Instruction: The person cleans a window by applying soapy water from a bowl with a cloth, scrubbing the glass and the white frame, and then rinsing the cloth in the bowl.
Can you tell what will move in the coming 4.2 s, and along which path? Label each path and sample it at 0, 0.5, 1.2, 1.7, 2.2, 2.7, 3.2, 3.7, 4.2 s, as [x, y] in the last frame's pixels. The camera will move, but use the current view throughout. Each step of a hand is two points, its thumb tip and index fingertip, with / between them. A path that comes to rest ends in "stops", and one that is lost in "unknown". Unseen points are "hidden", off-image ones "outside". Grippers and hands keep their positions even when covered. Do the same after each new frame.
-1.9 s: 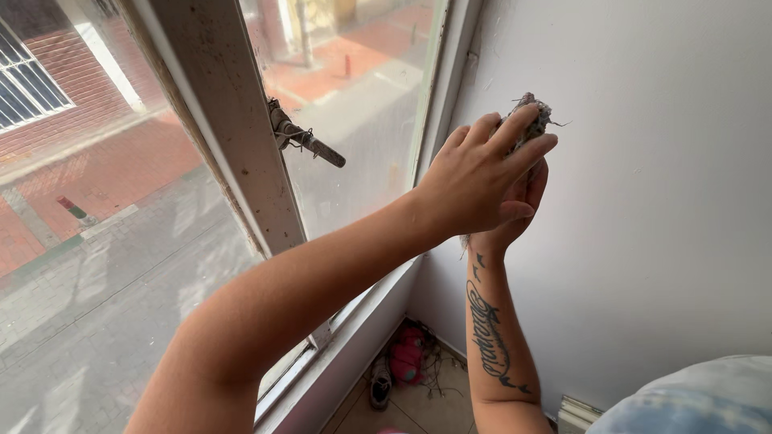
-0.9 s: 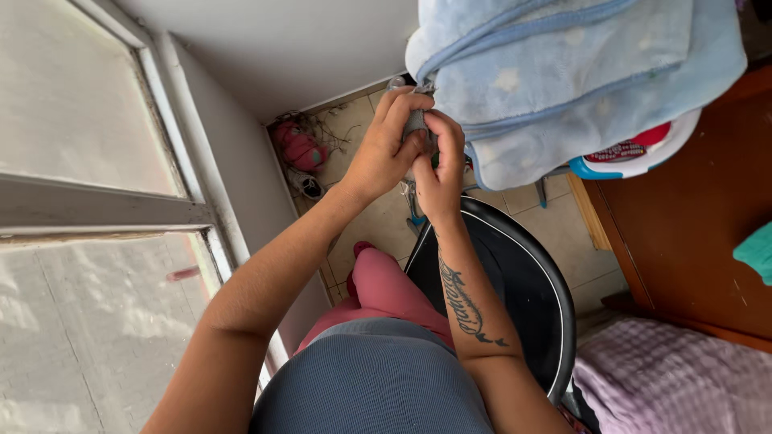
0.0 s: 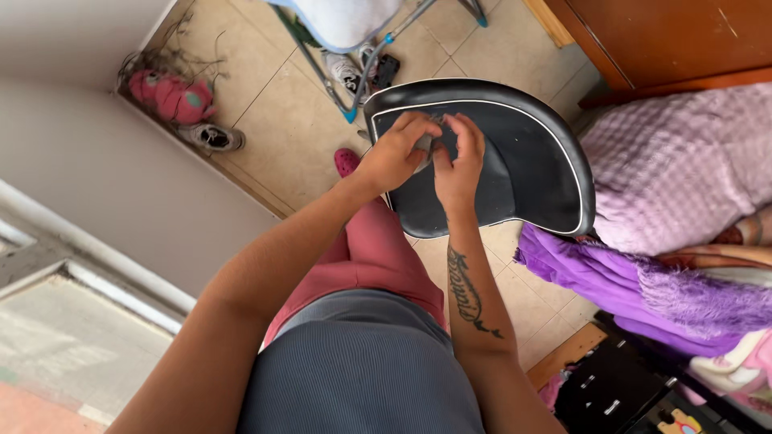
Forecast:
gray cleaning cloth: [423, 145] [478, 173] [524, 200] [418, 191] [363, 155] [343, 174] [313, 218] outside outside
black chair with white piping: [489, 163] [489, 163] [449, 167] [360, 151] [326, 130] [320, 129] [304, 118] [304, 118] hidden
left hand: [421, 156]/[436, 133] [475, 180]/[492, 160] [520, 195]/[522, 176] [421, 189]/[405, 174] [362, 156]/[341, 145] [345, 174]/[323, 167] [331, 220]/[299, 218] outside outside
right hand: [439, 148]/[445, 122] [520, 175]/[543, 151] [542, 192]/[551, 171] [437, 144]/[446, 124] [390, 154]/[402, 131] [380, 161]/[396, 132] [336, 207]/[326, 199] outside outside

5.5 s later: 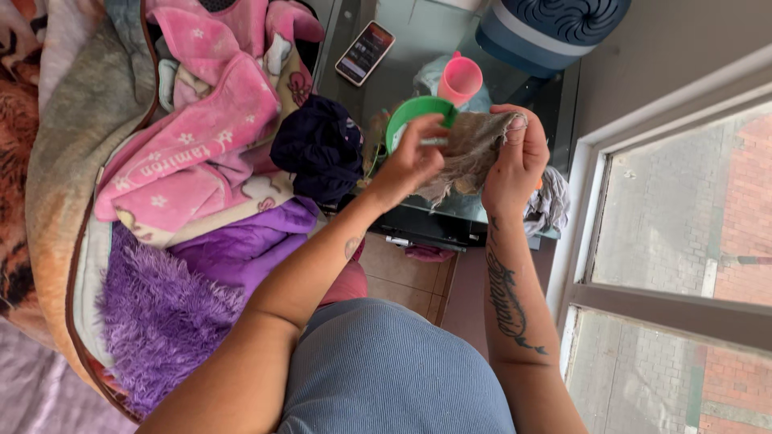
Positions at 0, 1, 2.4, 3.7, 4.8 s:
gray cleaning cloth: [468, 151] [424, 138] [423, 146] [429, 128] [442, 148]
left hand: [442, 165]/[440, 122] [411, 144]/[418, 125] [422, 146]/[422, 120] [421, 144]/[416, 114] [433, 151]/[449, 133]
right hand: [516, 115]/[496, 108] [423, 147]/[420, 136] [424, 146]/[421, 141] [437, 142]/[446, 122] [447, 134]/[430, 135]

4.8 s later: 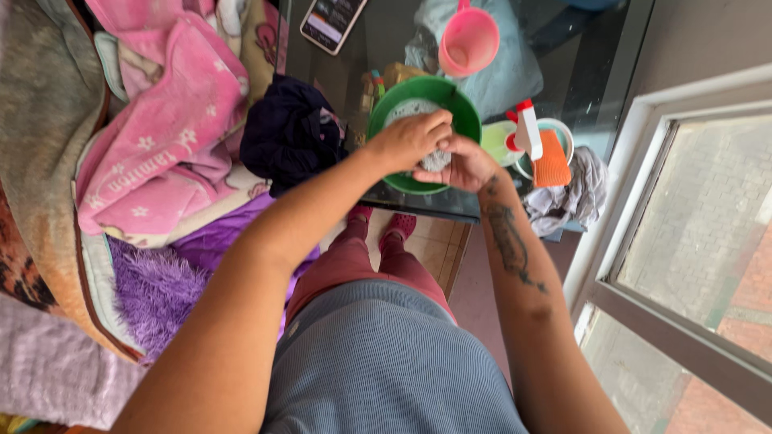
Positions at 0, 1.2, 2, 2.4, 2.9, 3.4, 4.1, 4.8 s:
gray cleaning cloth: [435, 154] [427, 145] [435, 153] [438, 149] [430, 151] [461, 148] outside outside
left hand: [425, 153]/[444, 133] [418, 146]/[422, 126] [421, 151]/[420, 138] [430, 160]/[425, 150] [414, 156]/[422, 121] [450, 153]/[444, 131] outside outside
right hand: [440, 142]/[420, 137] [414, 164]/[418, 145] [436, 155]/[433, 136] [440, 153]/[441, 136] [445, 149]/[438, 142] [439, 164]/[472, 144] outside outside

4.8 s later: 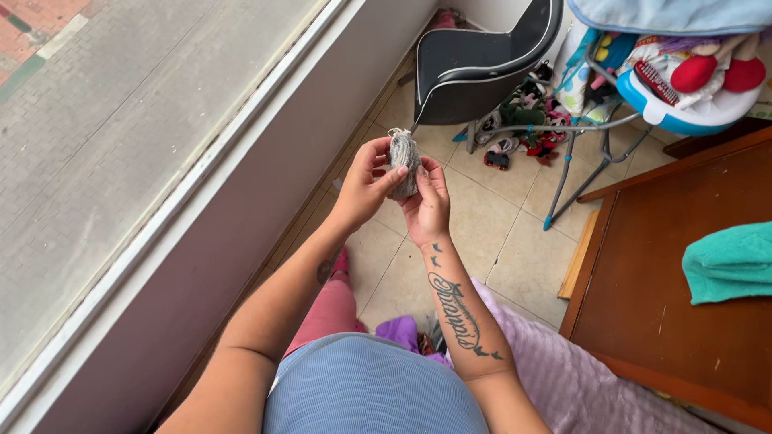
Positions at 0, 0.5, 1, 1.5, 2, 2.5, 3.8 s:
gray cleaning cloth: [403, 163] [474, 23] outside outside outside outside outside
left hand: [403, 170]/[395, 143] [464, 14]/outside outside outside outside outside outside
right hand: [423, 167]/[417, 158] [481, 36]/[477, 22] outside outside outside outside outside

